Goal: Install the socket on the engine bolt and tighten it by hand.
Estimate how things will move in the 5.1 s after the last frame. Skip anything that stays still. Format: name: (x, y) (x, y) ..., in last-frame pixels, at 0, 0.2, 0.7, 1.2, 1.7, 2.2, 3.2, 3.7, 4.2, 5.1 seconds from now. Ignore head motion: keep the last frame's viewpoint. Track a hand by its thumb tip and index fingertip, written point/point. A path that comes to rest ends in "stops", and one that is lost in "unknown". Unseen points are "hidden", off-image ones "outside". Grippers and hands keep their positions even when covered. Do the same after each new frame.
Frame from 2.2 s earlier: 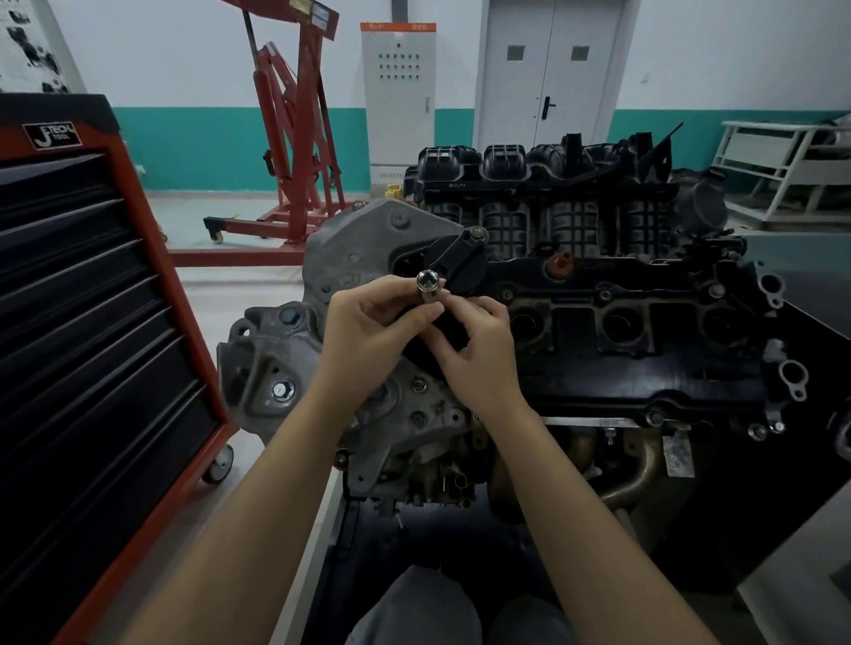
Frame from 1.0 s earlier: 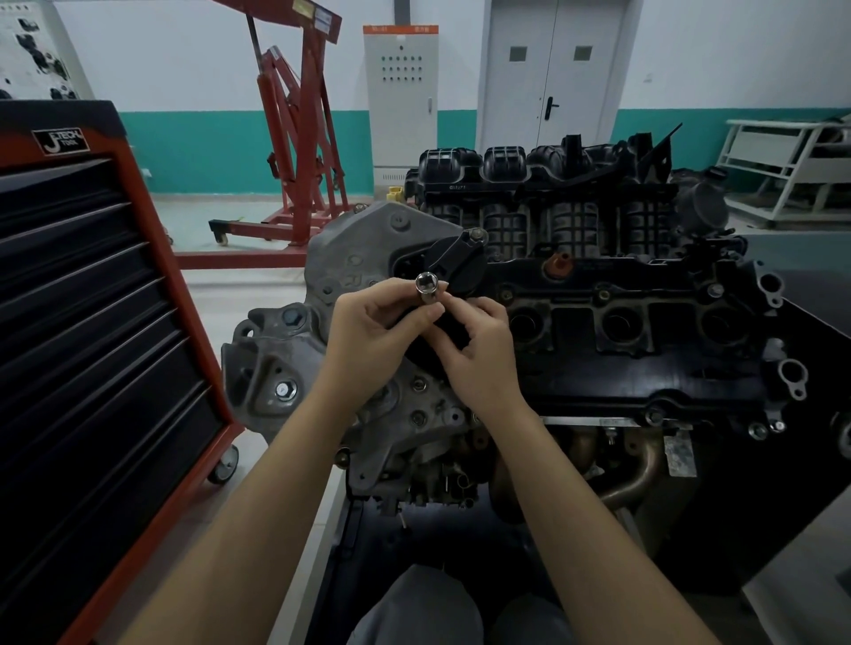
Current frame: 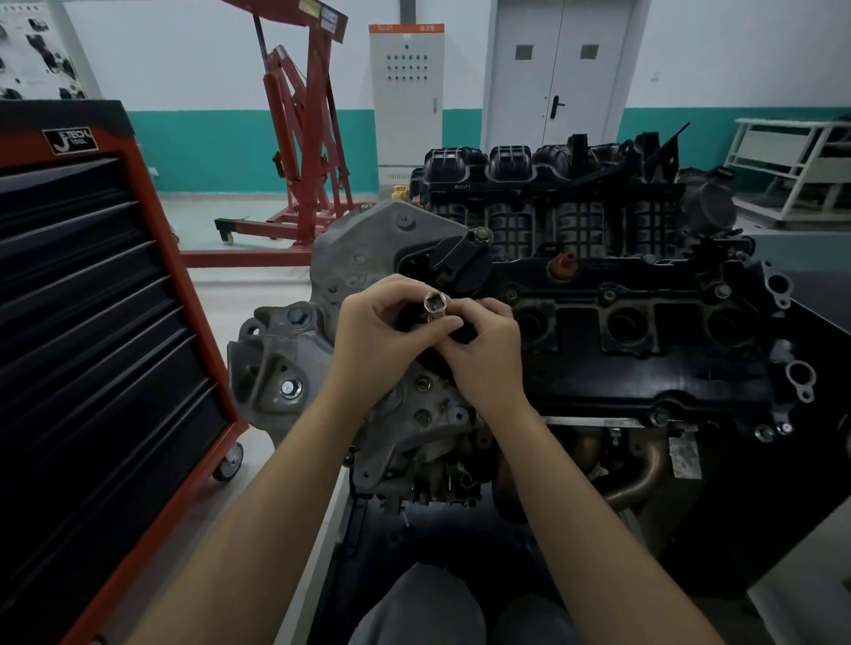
chrome socket tool: (435, 306) (429, 291) (441, 292) (440, 295) (432, 284) (433, 289) (433, 300) (433, 287) (436, 290) (437, 302)
left hand: (453, 322)/(449, 299) (446, 314)/(447, 290) (447, 315)/(450, 291) (448, 315)/(445, 292) (439, 313)/(444, 288) (442, 317)/(445, 282) (452, 320)/(446, 296) (443, 314)/(445, 290) (450, 316)/(448, 291) (452, 322)/(445, 297)

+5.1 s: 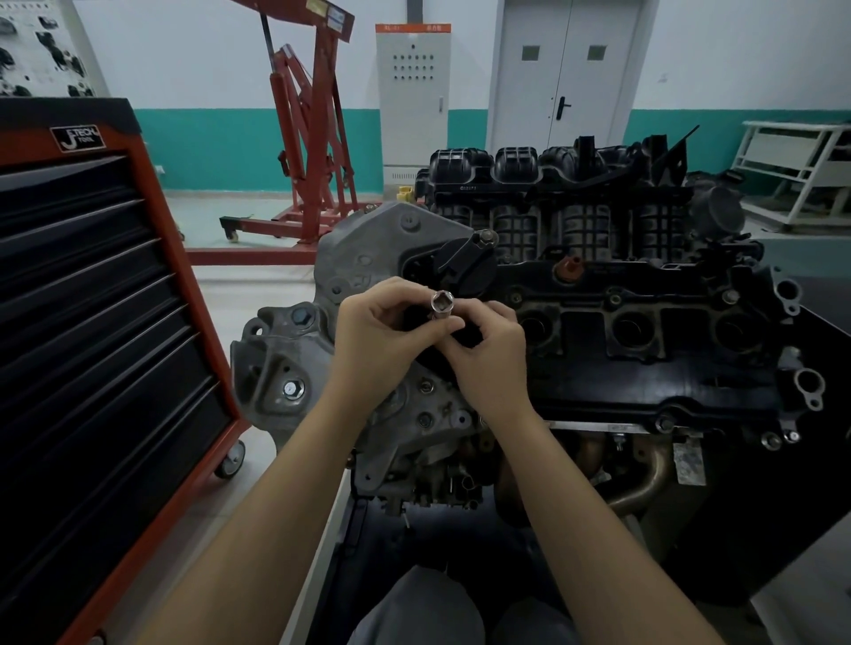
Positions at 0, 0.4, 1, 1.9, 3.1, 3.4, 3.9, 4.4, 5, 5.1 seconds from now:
chrome socket tool: (441, 305) (438, 308) (437, 292) (438, 296) (434, 278) (428, 287) (428, 285) (435, 295) stops
left hand: (456, 324)/(450, 300) (457, 324)/(452, 300) (449, 316)/(453, 288) (452, 320)/(453, 296) (444, 305)/(450, 272) (448, 310)/(451, 284) (443, 312)/(449, 281) (452, 316)/(451, 294) (446, 313)/(451, 280) (448, 317)/(455, 283)

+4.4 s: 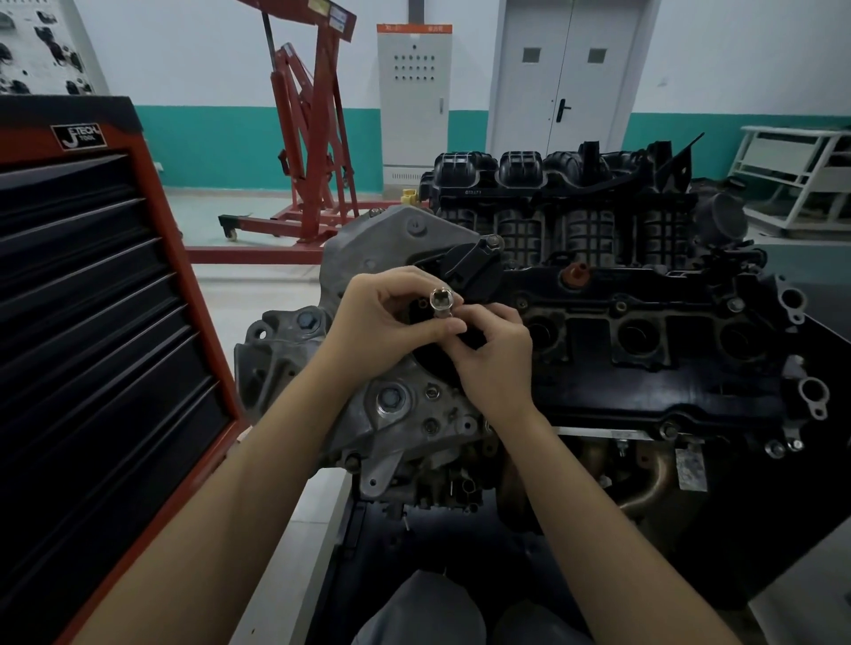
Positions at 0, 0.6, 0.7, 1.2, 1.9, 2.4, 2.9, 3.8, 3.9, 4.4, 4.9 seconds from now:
chrome socket tool: (441, 301) (434, 296) (437, 302) (447, 311) (446, 309) (445, 318) (441, 308) (451, 307) (445, 315) (450, 313) (447, 306)

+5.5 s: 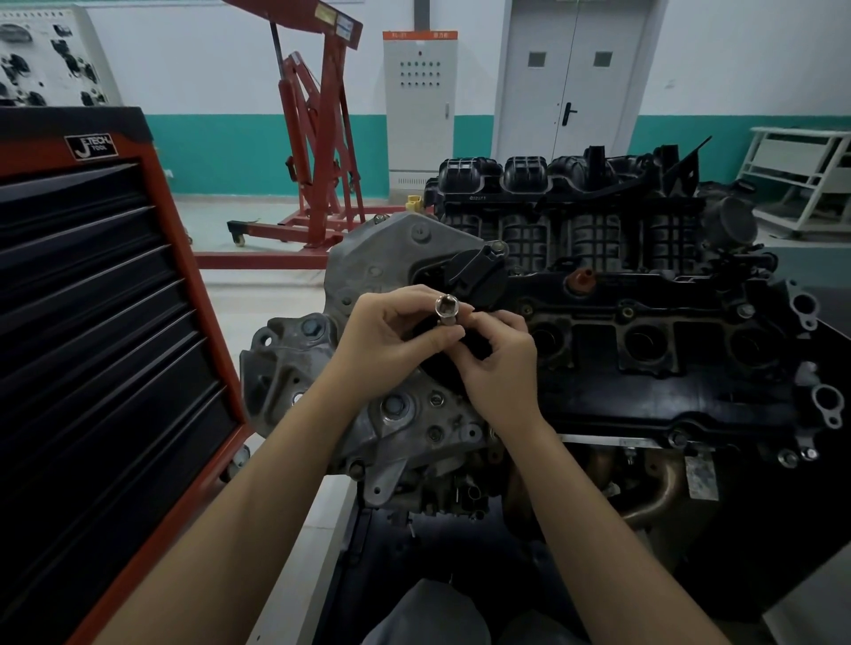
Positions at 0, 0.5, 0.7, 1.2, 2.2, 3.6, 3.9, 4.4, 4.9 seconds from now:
left hand: (457, 333)/(465, 306) (460, 334)/(464, 299) (456, 331)/(464, 299) (463, 338)/(464, 312) (451, 329)/(452, 286) (458, 330)/(465, 301) stops

